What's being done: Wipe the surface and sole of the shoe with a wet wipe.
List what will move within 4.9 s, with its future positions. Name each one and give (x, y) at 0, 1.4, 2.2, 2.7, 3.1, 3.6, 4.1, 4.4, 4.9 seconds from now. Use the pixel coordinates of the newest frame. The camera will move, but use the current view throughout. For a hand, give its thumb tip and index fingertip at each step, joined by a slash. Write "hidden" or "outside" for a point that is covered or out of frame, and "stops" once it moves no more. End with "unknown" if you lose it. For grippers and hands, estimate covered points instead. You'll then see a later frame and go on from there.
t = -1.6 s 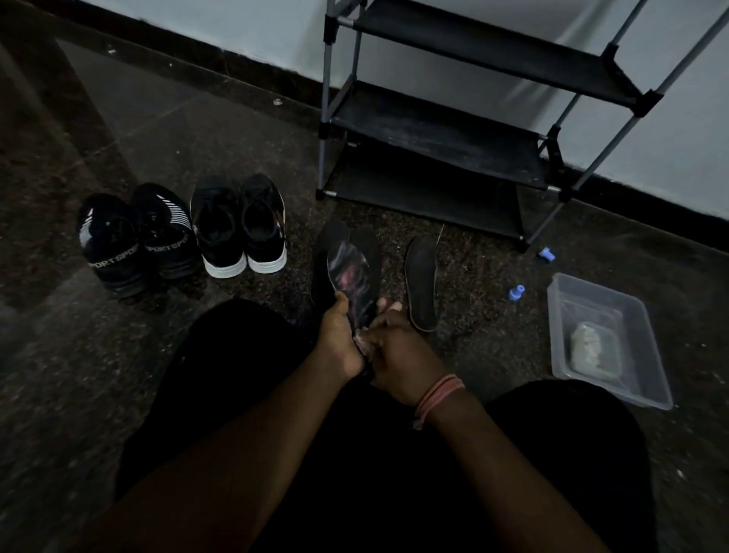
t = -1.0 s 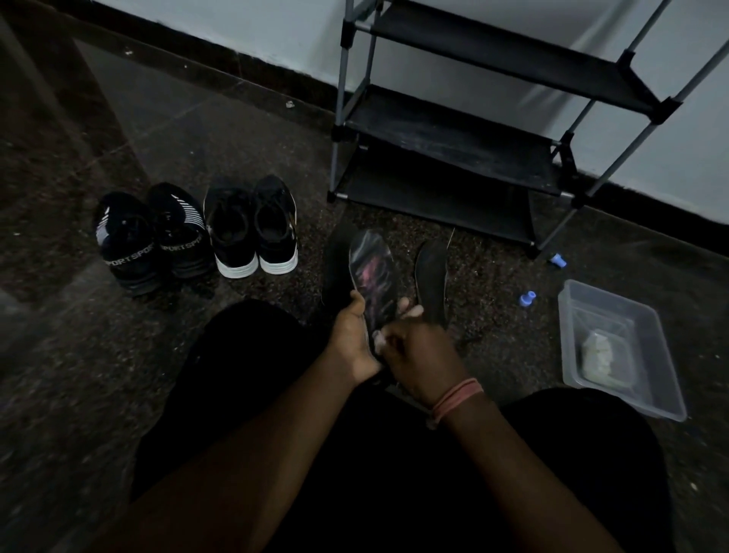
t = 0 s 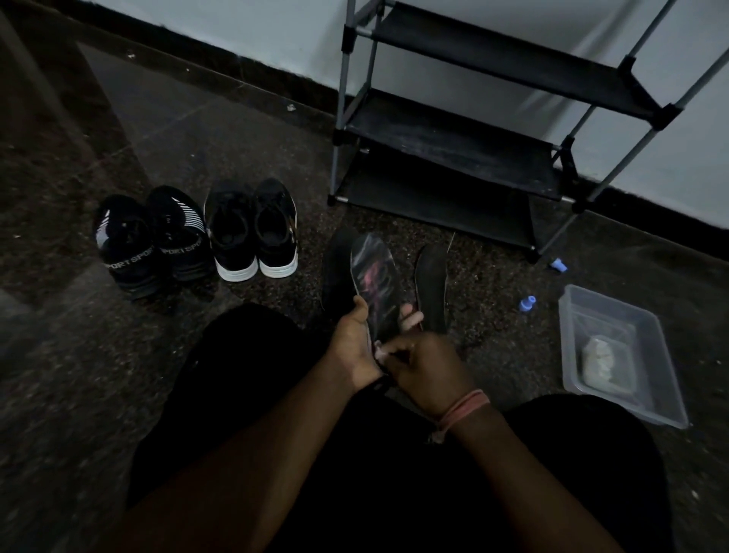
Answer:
black insole with pink and grey print: (380, 295) (374, 291) (364, 285) (376, 289) (394, 297) (400, 314) (398, 313) (399, 300) (398, 297)
small crumpled wet wipe: (380, 352) (388, 327) (374, 348) (375, 339) (401, 307) (418, 309) (409, 315) (398, 325) (397, 316)
left hand: (361, 296)/(410, 309) (358, 289)/(404, 295) (348, 286)/(397, 303) (356, 294)/(408, 306) (377, 299)/(414, 310) (383, 312)/(418, 319) (383, 311)/(414, 320) (384, 308)/(416, 317) (380, 304)/(417, 312)
right hand: (380, 355)/(378, 362) (392, 326)/(394, 334) (378, 349)/(374, 356) (380, 341)/(372, 344) (409, 314)/(408, 320) (421, 309)/(419, 321) (413, 318)/(412, 331) (401, 330)/(400, 341) (403, 321)/(399, 325)

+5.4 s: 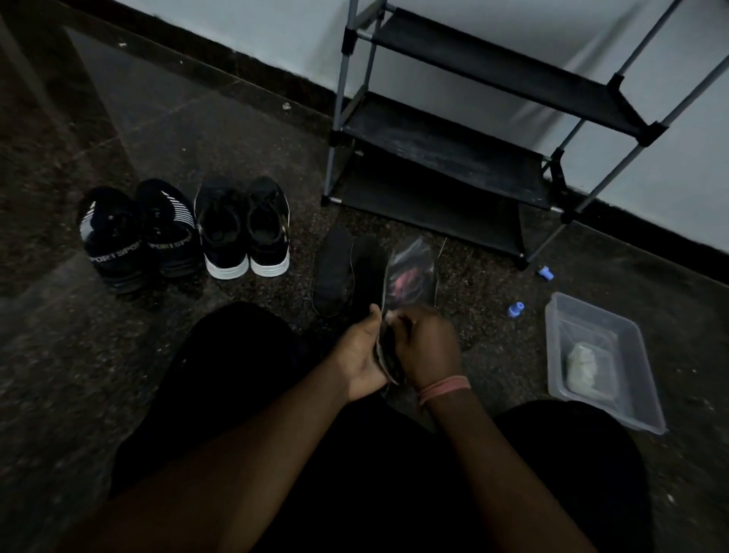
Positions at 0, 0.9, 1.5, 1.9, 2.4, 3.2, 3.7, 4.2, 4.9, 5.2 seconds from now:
black insole with pink and grey print: (403, 303) (403, 310) (398, 295) (386, 291) (394, 289) (363, 299) (380, 309) (385, 316) stops
small crumpled wet wipe: (391, 317) (388, 325) (387, 328) (381, 332) (400, 317) (383, 327) (367, 320) (372, 326) (369, 330) (375, 325)
left hand: (377, 309)/(413, 319) (374, 309)/(417, 322) (370, 300)/(408, 308) (367, 297)/(404, 306) (377, 298)/(408, 306) (334, 274)/(392, 290) (347, 282)/(403, 307) (352, 289)/(401, 311) (359, 298)/(403, 321) (362, 301)/(402, 320)
right hand: (393, 319)/(390, 322) (393, 329)/(386, 330) (390, 328)/(388, 332) (382, 334)/(380, 341) (399, 316)/(396, 321) (385, 334)/(377, 323) (372, 330)/(361, 321) (382, 334)/(368, 333) (377, 340)/(366, 344) (384, 332)/(373, 336)

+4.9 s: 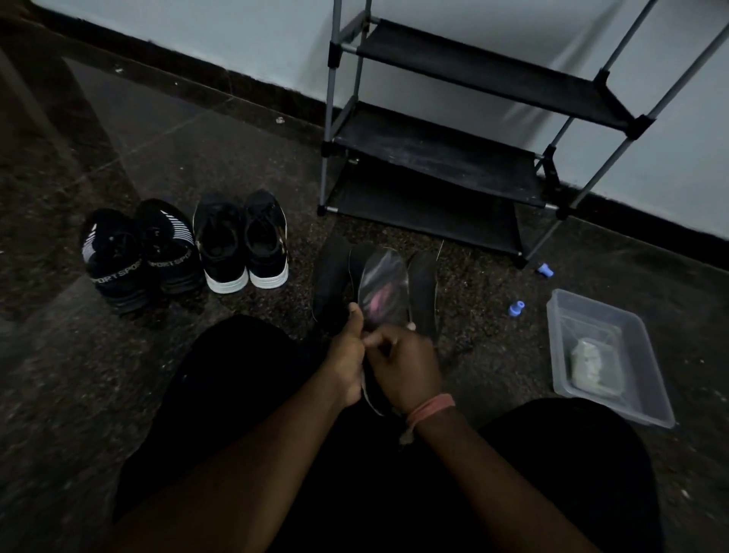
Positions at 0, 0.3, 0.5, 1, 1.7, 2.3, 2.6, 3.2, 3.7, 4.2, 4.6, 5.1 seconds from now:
black insole with pink and grey print: (382, 323) (384, 324) (390, 333) (382, 318) (382, 316) (378, 318) (375, 312) (358, 302) (359, 302) (380, 311) (385, 311) (394, 311)
small crumpled wet wipe: (367, 336) (373, 331) (399, 318) (378, 328) (374, 323) (391, 317) (378, 329) (368, 332) (402, 326) (390, 311) (390, 318) (370, 333)
left hand: (356, 305)/(401, 326) (360, 308)/(400, 324) (372, 311)/(404, 327) (361, 306)/(397, 323) (367, 309)/(396, 320) (361, 310)/(391, 316) (359, 306)/(386, 312) (340, 300)/(372, 301) (335, 286)/(382, 292) (359, 296)/(393, 306) (374, 314)/(394, 316) (367, 313)/(394, 319)
right hand: (375, 346)/(364, 350) (382, 338)/(371, 342) (407, 323)/(395, 325) (385, 336)/(374, 337) (385, 329)/(377, 332) (394, 316)/(394, 326) (381, 329)/(383, 338) (375, 336)/(370, 340) (412, 323)/(411, 316) (392, 319)/(391, 311) (386, 322)/(382, 315) (380, 339)/(367, 339)

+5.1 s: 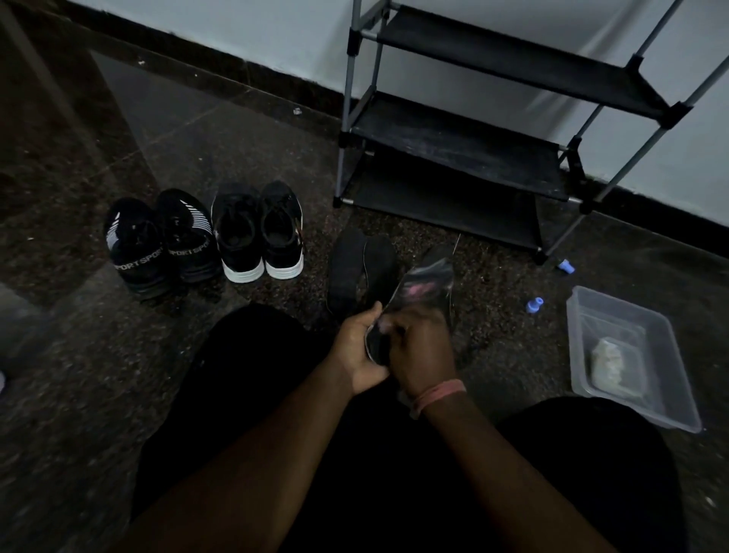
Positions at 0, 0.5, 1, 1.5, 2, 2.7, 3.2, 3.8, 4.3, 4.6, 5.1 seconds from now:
black insole with pink and grey print: (409, 304) (397, 303) (410, 305) (417, 305) (413, 302) (399, 281) (397, 275) (400, 258) (408, 264) (418, 279) (413, 276)
small crumpled wet wipe: (385, 325) (371, 341) (387, 335) (409, 320) (390, 332) (425, 304) (404, 307) (432, 249) (409, 270) (430, 255) (408, 259)
left hand: (382, 306)/(409, 312) (377, 302)/(406, 310) (386, 305)/(413, 310) (395, 310)/(422, 314) (388, 308)/(411, 312) (385, 296)/(404, 293) (383, 268)/(417, 275) (397, 257)/(419, 254) (382, 229)/(432, 256) (395, 240)/(431, 261) (393, 242)/(426, 266)
right hand: (395, 332)/(382, 332) (382, 351)/(368, 352) (392, 337)/(386, 344) (412, 326)/(414, 341) (396, 333)/(395, 350) (420, 298)/(422, 311) (401, 299)/(405, 306) (435, 249)/(432, 243) (407, 279)/(405, 258) (432, 258)/(428, 259) (414, 261)/(406, 258)

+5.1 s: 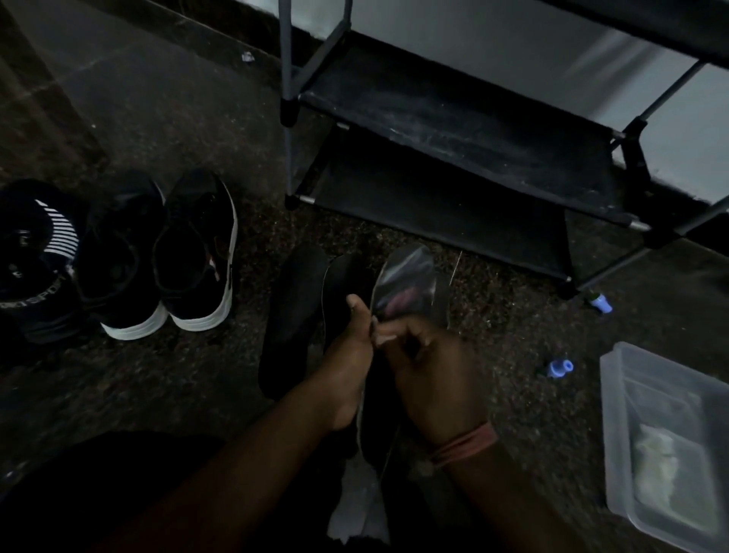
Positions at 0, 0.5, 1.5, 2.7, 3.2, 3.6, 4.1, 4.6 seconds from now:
black insole with pink and grey print: (390, 344) (397, 358) (397, 343) (395, 340) (385, 344) (399, 365) (388, 366) (400, 369)
small crumpled wet wipe: (380, 334) (411, 330) (394, 326) (433, 310) (386, 330) (405, 328) (380, 339) (413, 328)
left hand: (359, 292)/(412, 322) (379, 303)/(421, 324) (377, 300)/(414, 309) (381, 309)/(418, 309) (337, 269)/(406, 297) (367, 292)/(417, 309) (361, 285)/(410, 315) (374, 295)/(417, 321)
right hand: (390, 336)/(377, 333) (407, 330)/(404, 334) (395, 329)/(392, 327) (423, 306)/(429, 291) (382, 335)/(378, 321) (413, 336)/(397, 324) (385, 341)/(372, 336) (418, 339)/(403, 329)

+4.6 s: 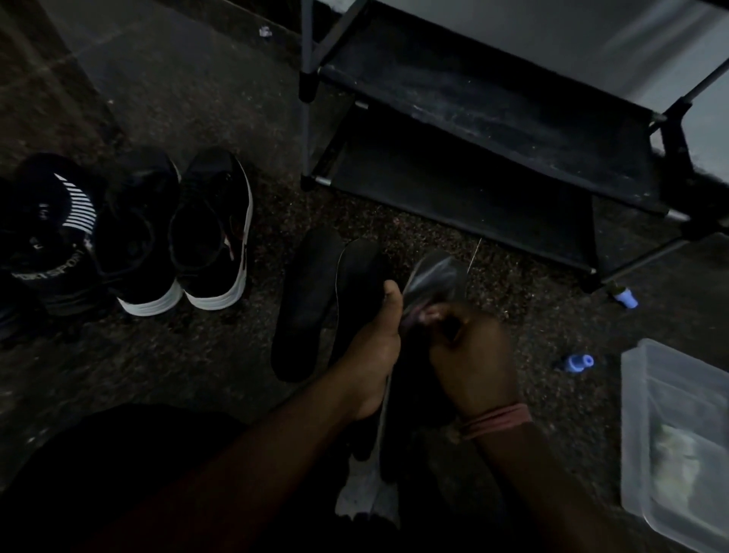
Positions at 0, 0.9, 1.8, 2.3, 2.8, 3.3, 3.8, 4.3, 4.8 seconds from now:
black insole with pink and grey print: (413, 357) (407, 355) (397, 363) (395, 364) (404, 366) (407, 345) (400, 360) (411, 367) (406, 375)
small crumpled wet wipe: (428, 316) (404, 322) (407, 338) (402, 334) (409, 323) (426, 311) (398, 327) (432, 309) (429, 316)
left hand: (390, 280)/(432, 309) (390, 281)/(434, 310) (402, 278)/(429, 317) (379, 282)/(423, 322) (383, 287)/(426, 317) (378, 285)/(417, 286) (370, 266)/(428, 302) (388, 279)/(432, 303) (390, 284)/(431, 310)
right hand: (434, 327)/(418, 317) (406, 325)/(394, 327) (414, 343)/(401, 345) (406, 334)/(395, 337) (412, 327)/(402, 325) (430, 313)/(418, 293) (399, 333)/(391, 311) (438, 313)/(427, 304) (433, 322)/(422, 315)

